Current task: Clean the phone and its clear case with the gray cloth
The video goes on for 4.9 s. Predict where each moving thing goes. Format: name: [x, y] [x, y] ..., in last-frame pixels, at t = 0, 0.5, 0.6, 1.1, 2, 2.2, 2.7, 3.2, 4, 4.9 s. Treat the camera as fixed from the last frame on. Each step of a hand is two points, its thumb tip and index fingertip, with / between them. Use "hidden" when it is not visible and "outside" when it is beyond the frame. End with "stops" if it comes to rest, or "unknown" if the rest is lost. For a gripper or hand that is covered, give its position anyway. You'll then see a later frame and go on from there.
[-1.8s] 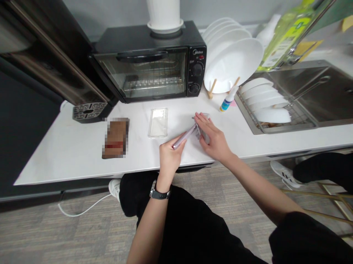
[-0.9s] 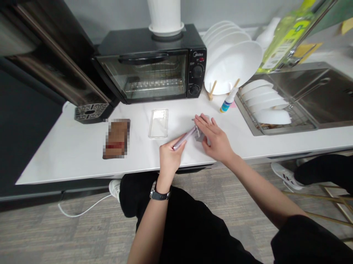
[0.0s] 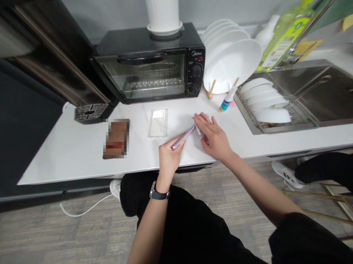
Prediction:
lilac smartphone: [185, 136] [186, 134] [187, 132] [185, 136] [186, 135] [185, 135] [173, 112] [182, 96] [184, 104] [184, 102]
gray cloth: [201, 128] [187, 142] [179, 142] [200, 127] [201, 124] [202, 126] [207, 123] [215, 101] [198, 101] [198, 98]
left hand: [185, 141]/[186, 134] [181, 143]/[184, 145] [181, 146]/[182, 152] [185, 141]/[185, 134] [185, 140]/[185, 134] [184, 140]/[183, 134] [175, 109]/[165, 115] [186, 93]/[177, 91] [184, 104]/[187, 100] [183, 104]/[187, 97]
right hand: [205, 139]/[192, 118] [189, 153]/[175, 134] [183, 160]/[168, 141] [206, 135]/[194, 114] [203, 132]/[193, 117] [203, 129]/[197, 124] [208, 121]/[205, 117] [216, 100]/[212, 95] [198, 102]/[192, 91] [198, 100]/[193, 90]

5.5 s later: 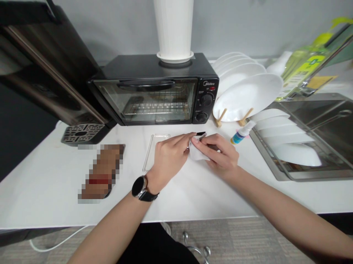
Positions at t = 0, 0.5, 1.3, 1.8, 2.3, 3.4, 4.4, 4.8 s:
gray cloth: [198, 150] [205, 142] [211, 136] [202, 146] [206, 143] stops
right hand: [199, 147]/[196, 139] [206, 140]/[202, 130] [210, 136]/[201, 129] [202, 144]/[197, 137] [207, 141]/[203, 134] [208, 141]/[204, 133] [207, 142]/[204, 135] [209, 141]/[205, 131]

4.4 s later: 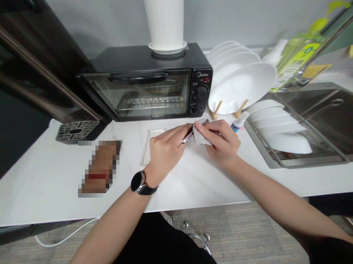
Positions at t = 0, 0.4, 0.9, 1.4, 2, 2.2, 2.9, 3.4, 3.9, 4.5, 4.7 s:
gray cloth: [201, 133] [202, 132] [193, 145] [203, 130] [193, 144] [202, 132] [193, 144] [204, 130] [193, 146] [203, 129] [203, 129]
right hand: [201, 134]/[197, 125] [203, 132]/[198, 122] [195, 141]/[188, 135] [206, 129]/[199, 118] [195, 141]/[188, 134] [203, 132]/[196, 122] [193, 143]/[186, 136] [206, 129]/[201, 119] [192, 145]/[186, 138] [205, 129]/[197, 119] [204, 130]/[196, 120]

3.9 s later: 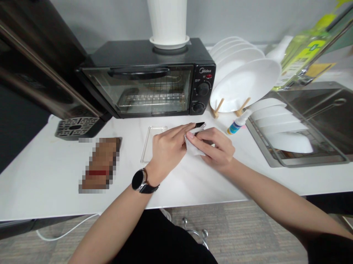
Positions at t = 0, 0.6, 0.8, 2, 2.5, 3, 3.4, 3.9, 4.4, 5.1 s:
lilac smartphone: [196, 128] [191, 129] [192, 129] [191, 128] [179, 151] [179, 164] [181, 158] [179, 163] [180, 159] [181, 155]
gray cloth: [195, 143] [204, 127] [205, 126] [224, 113] [211, 119] [187, 141] [177, 172] [186, 143] [183, 152] [171, 173]
left hand: [190, 136]/[198, 127] [188, 130]/[193, 123] [188, 131]/[194, 124] [192, 144]/[185, 135] [176, 167]/[172, 160] [179, 170]/[179, 160] [174, 173]/[179, 178] [179, 172]/[180, 161] [177, 171]/[179, 164] [171, 175]/[176, 184]
right hand: [193, 143]/[188, 135] [207, 127]/[199, 116] [206, 127]/[198, 117] [219, 112]/[210, 121] [204, 120]/[202, 121] [188, 146]/[187, 149] [180, 172]/[173, 172] [189, 149]/[184, 150] [186, 158]/[181, 158] [177, 183]/[167, 174]

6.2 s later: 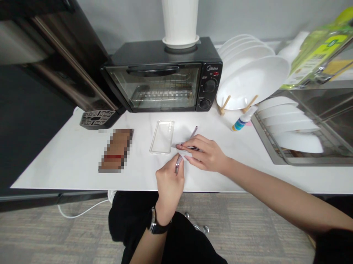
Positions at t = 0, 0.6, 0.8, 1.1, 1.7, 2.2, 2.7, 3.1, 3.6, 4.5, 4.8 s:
gray cloth: [184, 151] [191, 135] [180, 156] [184, 150] [186, 142] [187, 143] [189, 138] [178, 158] [192, 129] [194, 129] [188, 133]
left hand: [180, 160]/[183, 160] [183, 158]/[183, 150] [177, 163]/[181, 166] [180, 160]/[183, 159] [182, 159]/[183, 153] [182, 159]/[183, 152] [183, 158]/[183, 150] [177, 163]/[181, 168] [182, 158]/[182, 150] stops
right hand: [186, 158]/[178, 151] [192, 141]/[186, 140] [183, 163]/[174, 155] [187, 156]/[177, 149] [188, 149]/[183, 147] [189, 148]/[182, 143] [190, 144]/[185, 143] [183, 164]/[173, 156] [194, 134]/[187, 132] [195, 135]/[186, 126] [194, 142]/[181, 134]

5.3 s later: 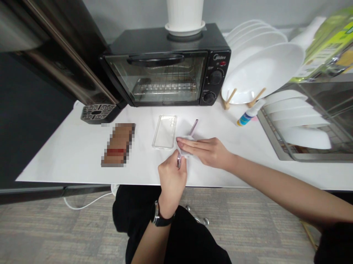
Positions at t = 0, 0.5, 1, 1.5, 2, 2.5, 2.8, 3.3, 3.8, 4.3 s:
lilac smartphone: [187, 142] [187, 144] [188, 140] [187, 143] [187, 140] [184, 137] [190, 117] [196, 117] [195, 122] [199, 120]
gray cloth: [185, 145] [195, 123] [181, 153] [195, 125] [183, 147] [198, 118] [201, 123] [209, 113] [205, 117] [199, 125]
left hand: [181, 156]/[184, 158] [185, 152]/[184, 145] [178, 159]/[182, 165] [185, 153]/[185, 145] [182, 155]/[183, 160] [181, 142]/[177, 141] [193, 117]/[187, 112] [193, 119]/[196, 114] [189, 122]/[195, 118] [186, 124]/[191, 126]
right hand: [196, 149]/[178, 144] [204, 130]/[189, 121] [191, 155]/[175, 152] [203, 130]/[188, 121] [193, 148]/[178, 142] [204, 128]/[192, 124] [203, 124]/[200, 129] [211, 122]/[201, 123] [209, 124]/[195, 115] [203, 130]/[189, 127]

